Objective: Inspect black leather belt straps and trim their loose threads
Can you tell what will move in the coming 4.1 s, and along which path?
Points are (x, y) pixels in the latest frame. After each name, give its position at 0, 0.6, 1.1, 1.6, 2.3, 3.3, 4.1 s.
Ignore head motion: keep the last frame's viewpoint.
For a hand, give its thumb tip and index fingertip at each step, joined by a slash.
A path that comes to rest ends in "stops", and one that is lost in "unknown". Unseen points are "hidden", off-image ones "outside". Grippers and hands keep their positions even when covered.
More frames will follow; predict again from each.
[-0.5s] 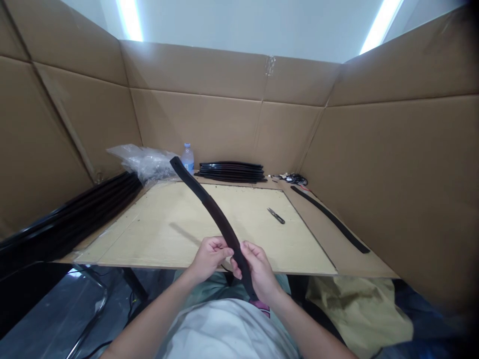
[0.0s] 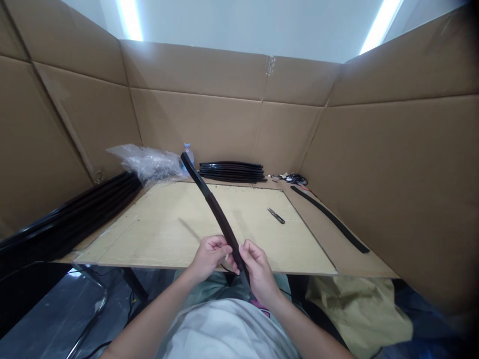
black strap with brown wrapped middle: (224, 223) (224, 222) (225, 222) (228, 227) (224, 215) (229, 223) (233, 228)
left hand: (234, 247)/(231, 253) (235, 247)/(233, 254) (233, 246)/(229, 254) (233, 249)/(232, 249) (230, 243)/(224, 250) (236, 245)/(227, 255) (238, 244)/(236, 228)
right hand: (241, 246)/(242, 259) (241, 247)/(246, 261) (239, 248)/(240, 255) (233, 253)/(231, 243) (237, 257)/(241, 243) (235, 255)/(238, 236) (239, 253)/(240, 238)

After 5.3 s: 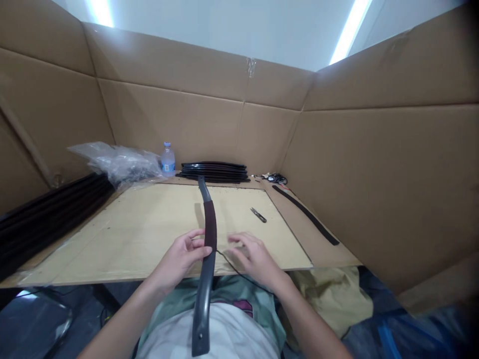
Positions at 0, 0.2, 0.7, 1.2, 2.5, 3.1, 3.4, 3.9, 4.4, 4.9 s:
black strap with brown wrapped middle: (210, 239) (212, 240) (210, 237) (205, 233) (221, 231) stops
plain black curved strap: (307, 212) (307, 212) (293, 215) (280, 218) (248, 230) (248, 235) stops
small thread snips: (259, 214) (259, 214) (259, 214) (259, 214) (259, 214) (256, 214) (257, 214) (264, 211) (244, 228) (234, 244)
left hand: (213, 248)/(213, 231) (212, 249)/(213, 231) (210, 247)/(211, 228) (206, 242)/(205, 224) (226, 241)/(224, 233) stops
right hand: (238, 245)/(233, 239) (277, 220)/(276, 212) unknown

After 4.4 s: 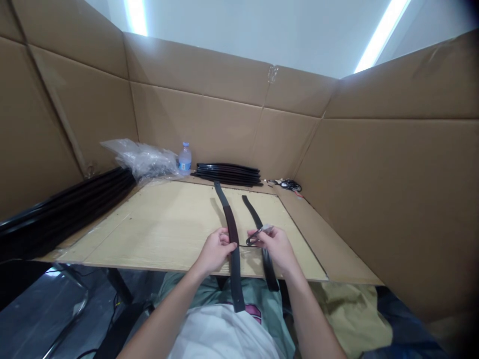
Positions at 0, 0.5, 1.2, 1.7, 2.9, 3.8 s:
small thread snips: (260, 231) (250, 246) (246, 258) (244, 256) stops
right hand: (256, 232)/(253, 234) (248, 236)/(247, 237) (248, 252)/(244, 267) (244, 252)/(238, 264) (244, 253)/(238, 271) (243, 255)/(237, 270)

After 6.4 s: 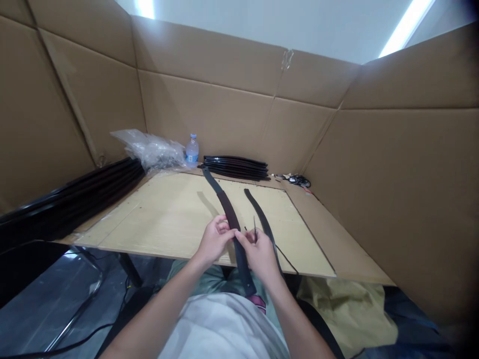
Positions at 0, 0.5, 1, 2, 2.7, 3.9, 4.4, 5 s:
black strap with brown wrapped middle: (234, 222) (216, 216) (201, 232) (199, 236) stops
small thread snips: (255, 230) (243, 219) (233, 222) (235, 238) (234, 244) (231, 242) (230, 241) (235, 242)
left hand: (239, 230)/(232, 219) (227, 230)/(218, 222) (223, 244)/(221, 233) (221, 247)/(220, 237) stops
right hand: (240, 234)/(249, 243) (231, 223)/(240, 231) (226, 232)/(235, 234) (236, 242)/(239, 244) (234, 250)/(233, 241) (233, 244)/(229, 237) (233, 244)/(227, 235) (238, 246)/(234, 238)

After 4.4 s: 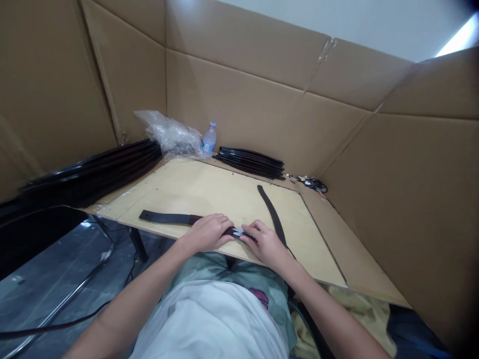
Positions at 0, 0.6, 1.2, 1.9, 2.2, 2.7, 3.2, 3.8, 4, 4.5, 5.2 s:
left hand: (234, 237)/(233, 229) (234, 238)/(234, 229) (233, 239)/(236, 220) (233, 238)/(236, 222) (233, 239)/(236, 223) (233, 238)/(235, 223) stops
right hand: (245, 237)/(240, 227) (251, 240)/(247, 232) (248, 237)/(243, 231) (243, 236)/(237, 230) (242, 237)/(237, 230) (253, 239)/(247, 235) (255, 239)/(245, 235) (254, 238)/(246, 238) (253, 238)/(245, 237) (256, 240)/(248, 238) (257, 240)/(250, 241)

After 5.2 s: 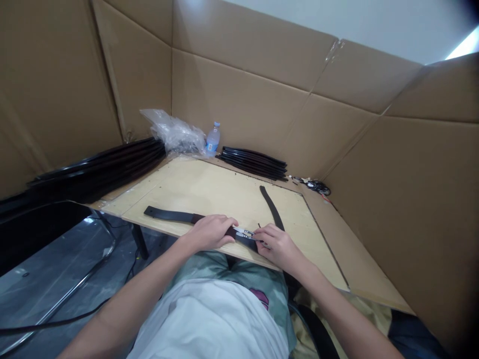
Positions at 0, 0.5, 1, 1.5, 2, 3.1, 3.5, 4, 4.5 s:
black strap with brown wrapped middle: (216, 225) (217, 226) (217, 226) (217, 227) (219, 226) (228, 217) stops
small thread snips: (249, 233) (250, 234) (275, 232) (280, 233) (282, 235) hidden hidden hidden hidden
left hand: (235, 240)/(237, 226) (236, 241)/(238, 226) (237, 241)/(239, 235) (238, 242)/(236, 231) (240, 242)/(238, 231) (210, 217)/(212, 205) stops
right hand: (259, 241)/(252, 241) (262, 242)/(257, 243) (287, 242)/(283, 238) (285, 239)/(284, 237) (235, 235)/(238, 243) (253, 225)/(251, 234) (253, 232)/(252, 239) (256, 235)/(249, 231) (253, 235)/(249, 231)

